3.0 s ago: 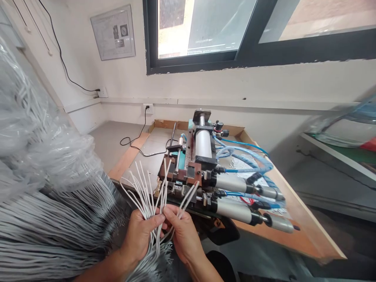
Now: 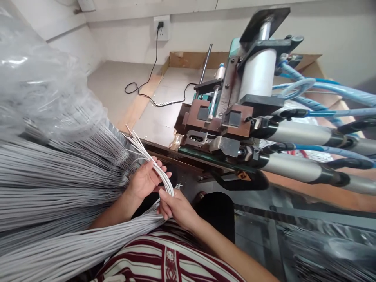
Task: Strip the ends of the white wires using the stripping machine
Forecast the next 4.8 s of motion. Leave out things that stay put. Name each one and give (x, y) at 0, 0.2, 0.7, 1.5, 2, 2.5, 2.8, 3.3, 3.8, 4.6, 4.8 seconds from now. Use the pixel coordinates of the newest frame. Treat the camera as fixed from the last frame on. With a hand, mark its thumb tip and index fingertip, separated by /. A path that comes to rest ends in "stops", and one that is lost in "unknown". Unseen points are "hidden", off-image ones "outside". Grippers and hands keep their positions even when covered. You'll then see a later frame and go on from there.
thin bunch of white wires: (160, 172) (160, 172) (177, 187) (177, 185) (171, 179) (168, 181) (172, 178) (175, 175) (175, 176) (184, 180) (176, 178)
left hand: (156, 161)/(157, 159) (162, 161)/(161, 161) (191, 180)/(188, 182) (192, 187)/(190, 184) (174, 172)/(175, 170) (177, 171)/(170, 163) (181, 168)/(175, 163) (186, 164)/(180, 159) (178, 159)/(179, 158) (196, 176)/(199, 181) (179, 167)/(182, 168)
right hand: (162, 189)/(158, 204) (162, 191)/(156, 195) (203, 165)/(196, 172) (200, 168)/(193, 167) (207, 154)/(194, 158) (194, 161)/(180, 167) (200, 164)/(192, 166) (206, 151)/(201, 159) (206, 160)/(200, 169) (201, 163)/(192, 161) (206, 164)/(199, 168)

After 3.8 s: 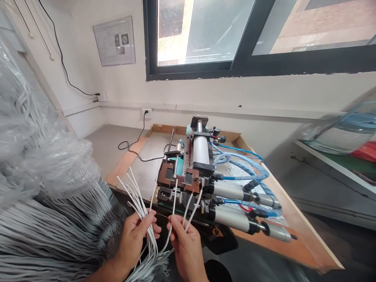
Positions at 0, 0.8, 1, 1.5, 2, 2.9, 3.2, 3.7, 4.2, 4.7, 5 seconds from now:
thin bunch of white wires: (150, 232) (156, 235) (151, 234) (154, 242) (154, 247) (155, 244) (157, 249) (160, 244) (160, 249) (161, 246) (164, 251)
left hand: (152, 214)/(155, 213) (164, 230)/(168, 236) (153, 222)/(157, 224) (160, 240)/(165, 246) (162, 248)/(165, 251) (160, 240)/(162, 241) (156, 233)/(159, 238) (166, 259)/(169, 272) (160, 250)/(164, 262) (163, 259)/(165, 274) (165, 273)/outside
right hand: (172, 215)/(170, 224) (167, 218)/(164, 217) (172, 219)/(169, 223) (170, 213)/(165, 215) (172, 217)/(166, 218) (165, 216)/(160, 221) (172, 208)/(169, 214) (164, 214)/(159, 220) (170, 222)/(163, 225) (162, 219)/(155, 223) (165, 219)/(161, 221)

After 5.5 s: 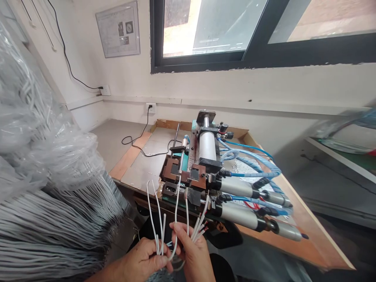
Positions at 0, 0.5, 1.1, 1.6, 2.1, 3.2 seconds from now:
thin bunch of white wires: (170, 248) (169, 243) (171, 240) (169, 236) (169, 239) (176, 236)
left hand: (170, 259)/(175, 271) (170, 264)/(177, 277) (167, 257)/(174, 270) (152, 225)/(156, 219) (163, 224)/(160, 228) (159, 212)/(161, 211)
right hand: (176, 223)/(171, 227) (170, 208)/(163, 213) (177, 207)/(173, 208) (176, 204)/(170, 205) (175, 212)/(171, 213) (180, 209)/(176, 213)

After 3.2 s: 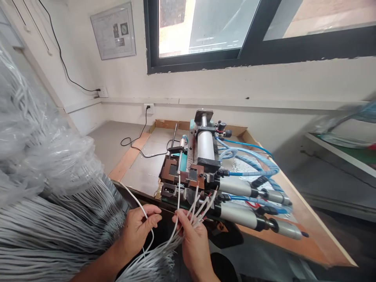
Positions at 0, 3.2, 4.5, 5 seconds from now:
thick bundle of white wires: hidden (93, 235) (48, 270) outside
left hand: (158, 215)/(160, 213) outside outside/(93, 244) outside
right hand: (179, 211)/(176, 215) (113, 265)/(117, 236) (130, 273)/outside unknown

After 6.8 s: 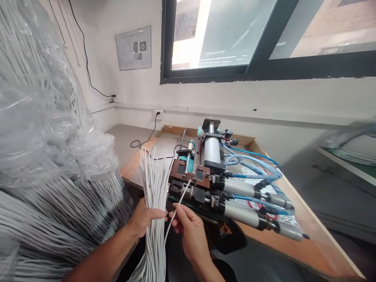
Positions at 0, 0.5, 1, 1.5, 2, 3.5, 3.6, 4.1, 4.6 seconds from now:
left hand: (166, 215)/(167, 209) (167, 208)/(167, 202) (173, 213)/(173, 204) (171, 212)/(171, 200) (173, 213)/(172, 204) (164, 210)/(164, 208) (163, 210)/(164, 207) (163, 210)/(163, 207) (168, 212)/(168, 207)
right hand: (176, 207)/(171, 206) (184, 203)/(179, 203) (179, 201)/(175, 204) (183, 204)/(181, 208) (183, 199)/(178, 202) (184, 217)/(179, 216) (184, 215)/(180, 214) (183, 206)/(179, 206) (175, 220)/(172, 221)

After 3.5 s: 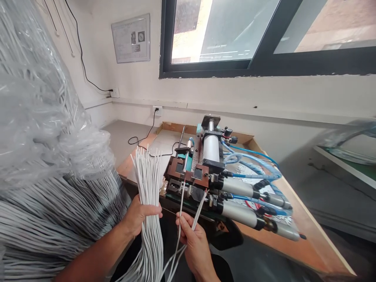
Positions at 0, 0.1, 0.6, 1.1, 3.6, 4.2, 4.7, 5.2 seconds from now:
thick bundle of white wires: (150, 218) (150, 217) (150, 214) (153, 221) (162, 175) (162, 173) (156, 185) (153, 209)
left hand: (161, 210)/(160, 207) (160, 210)/(161, 207) (160, 210)/(160, 207) (165, 212)/(164, 207) (173, 167)/(174, 161) (175, 167)/(177, 158) (166, 176)/(165, 172) (164, 194)/(162, 187)
right hand: (181, 216)/(176, 215) (181, 214)/(177, 213) (181, 206)/(177, 205) (171, 219)/(168, 220) unknown

